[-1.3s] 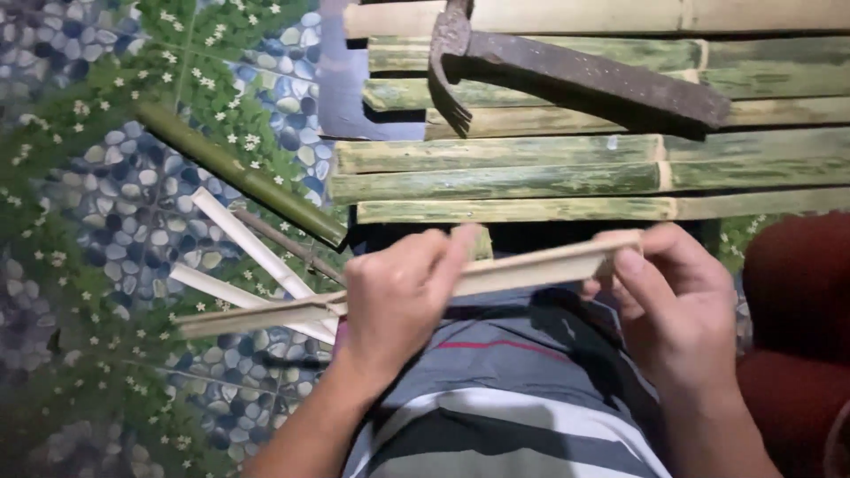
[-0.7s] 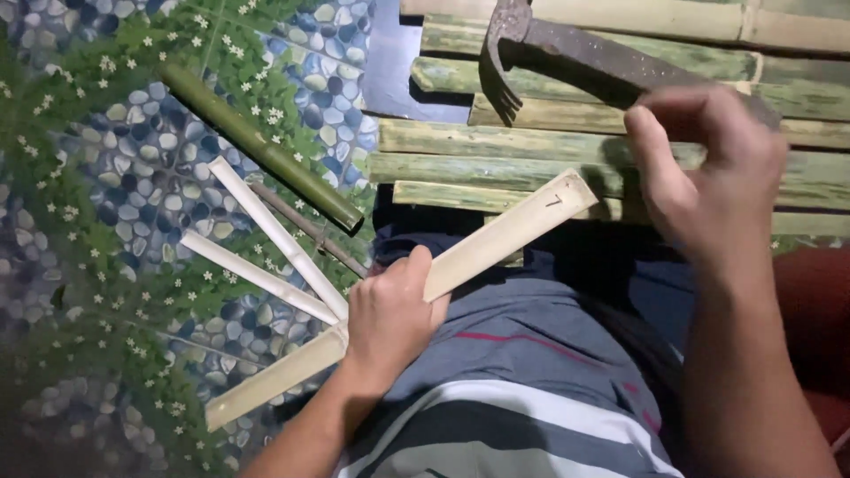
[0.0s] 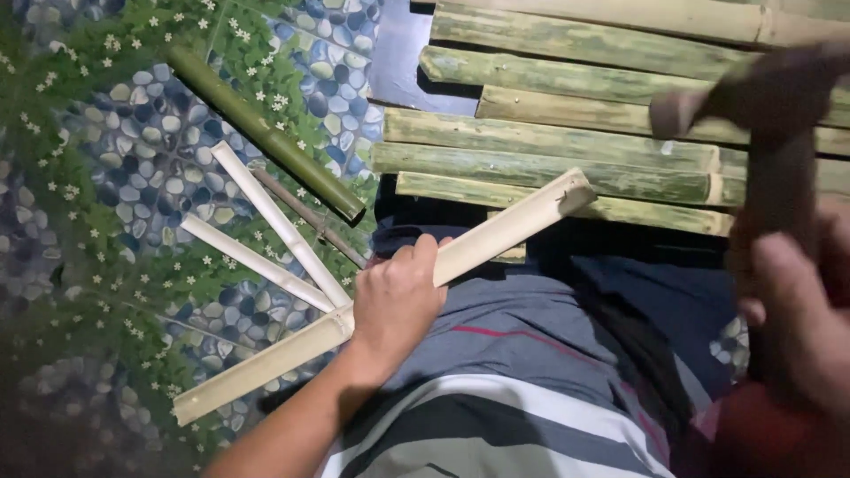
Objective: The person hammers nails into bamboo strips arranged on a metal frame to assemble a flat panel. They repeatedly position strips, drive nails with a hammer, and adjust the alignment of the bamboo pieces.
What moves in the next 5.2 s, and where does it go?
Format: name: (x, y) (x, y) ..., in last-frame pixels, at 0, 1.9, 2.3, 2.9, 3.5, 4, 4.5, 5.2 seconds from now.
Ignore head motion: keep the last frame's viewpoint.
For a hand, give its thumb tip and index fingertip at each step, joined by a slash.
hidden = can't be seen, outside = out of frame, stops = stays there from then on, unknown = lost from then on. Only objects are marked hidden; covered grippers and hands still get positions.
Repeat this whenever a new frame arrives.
split bamboo strip with nails: (381, 300) (285, 334) (283, 332) (274, 240) (471, 74) (504, 55) (509, 34) (505, 26)
claw hammer: (781, 199) hidden (723, 286) (773, 241) (760, 210) (811, 210) outside outside
left hand: (442, 254)/(425, 271) (380, 274)/(380, 289) (370, 278)/(382, 294) (372, 139)/(358, 141) outside outside outside outside

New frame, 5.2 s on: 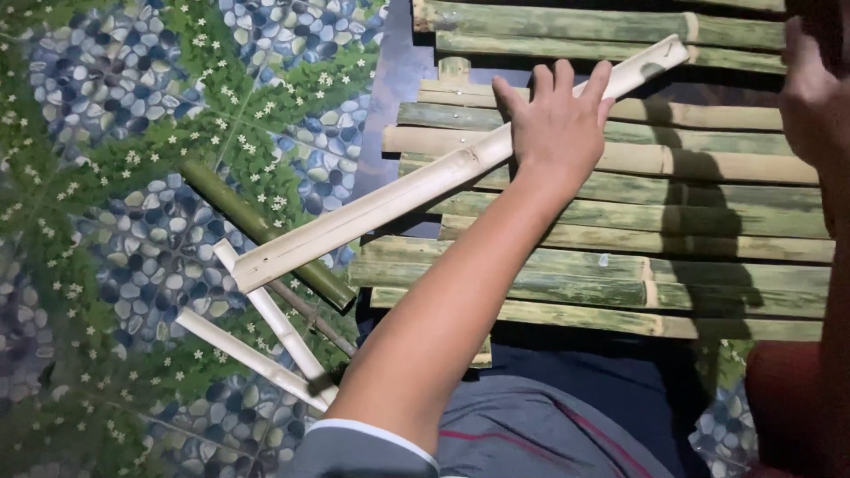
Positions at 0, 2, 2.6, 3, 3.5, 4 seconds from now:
split bamboo strip with nails: (462, 163) (540, 124) (593, 120) (626, 94) (671, 111) (705, 116)
claw hammer: (826, 60) outside outside outside outside outside
left hand: (608, 100)/(606, 61) (722, 115)/(703, 108) (782, 123)/(797, 120) (825, 112)/(843, 113) outside outside
right hand: (791, 27)/outside outside outside outside outside outside

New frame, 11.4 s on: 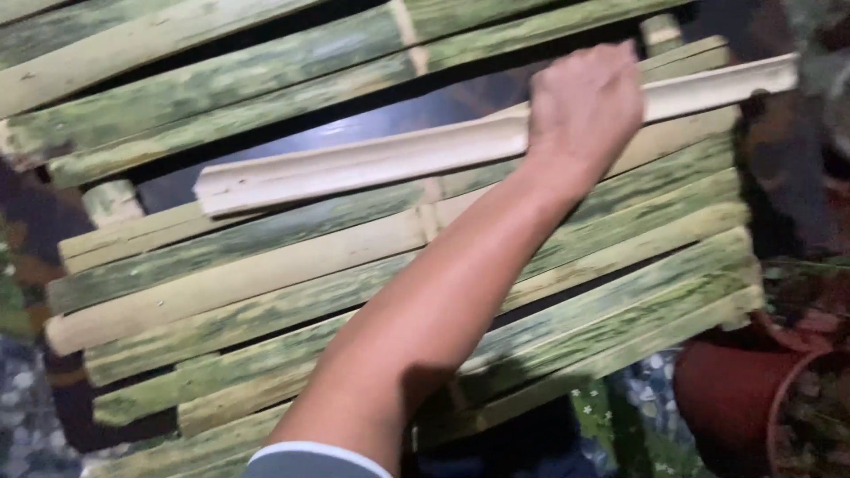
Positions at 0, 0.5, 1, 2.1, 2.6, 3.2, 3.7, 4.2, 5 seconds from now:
split bamboo strip with nails: (502, 137) (489, 140) (449, 131) (411, 310) (405, 308) (397, 307) (393, 309) (398, 296) (396, 290)
claw hammer: hidden hidden outside outside outside (834, 350) (818, 293) (801, 357) (726, 431)
left hand: (616, 51)/(604, 87) (619, 52)/(604, 73) (578, 103)/(590, 78) (574, 287)/(513, 302) (570, 276)/(508, 291) (575, 290)/(513, 305) (575, 290)/(512, 309) (569, 283)/(506, 305) (534, 235)/(492, 263)

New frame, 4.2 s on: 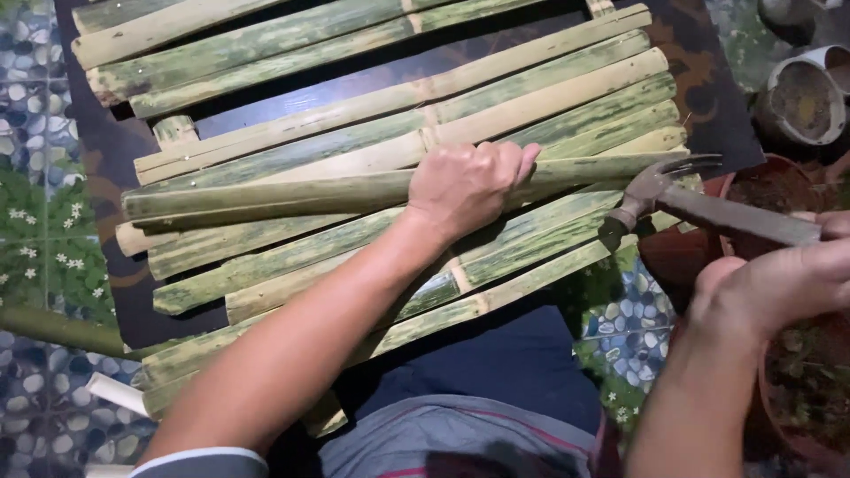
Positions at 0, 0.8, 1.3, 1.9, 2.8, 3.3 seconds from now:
split bamboo strip with nails: (405, 187) (403, 192) (397, 193) (398, 193) (387, 182) (357, 69)
claw hammer: (737, 222) (656, 220) (745, 292) (743, 321) (669, 312) (669, 350)
left hand: (537, 158)/(491, 188) (507, 123)/(479, 163) (505, 125)/(473, 171) (505, 121)/(475, 159) (493, 120)/(466, 159) outside/(444, 29)
right hand: outside/(827, 250) (673, 210)/(693, 215) outside (766, 352)/(841, 352) (655, 316)/(650, 312) (631, 346)/(638, 368)

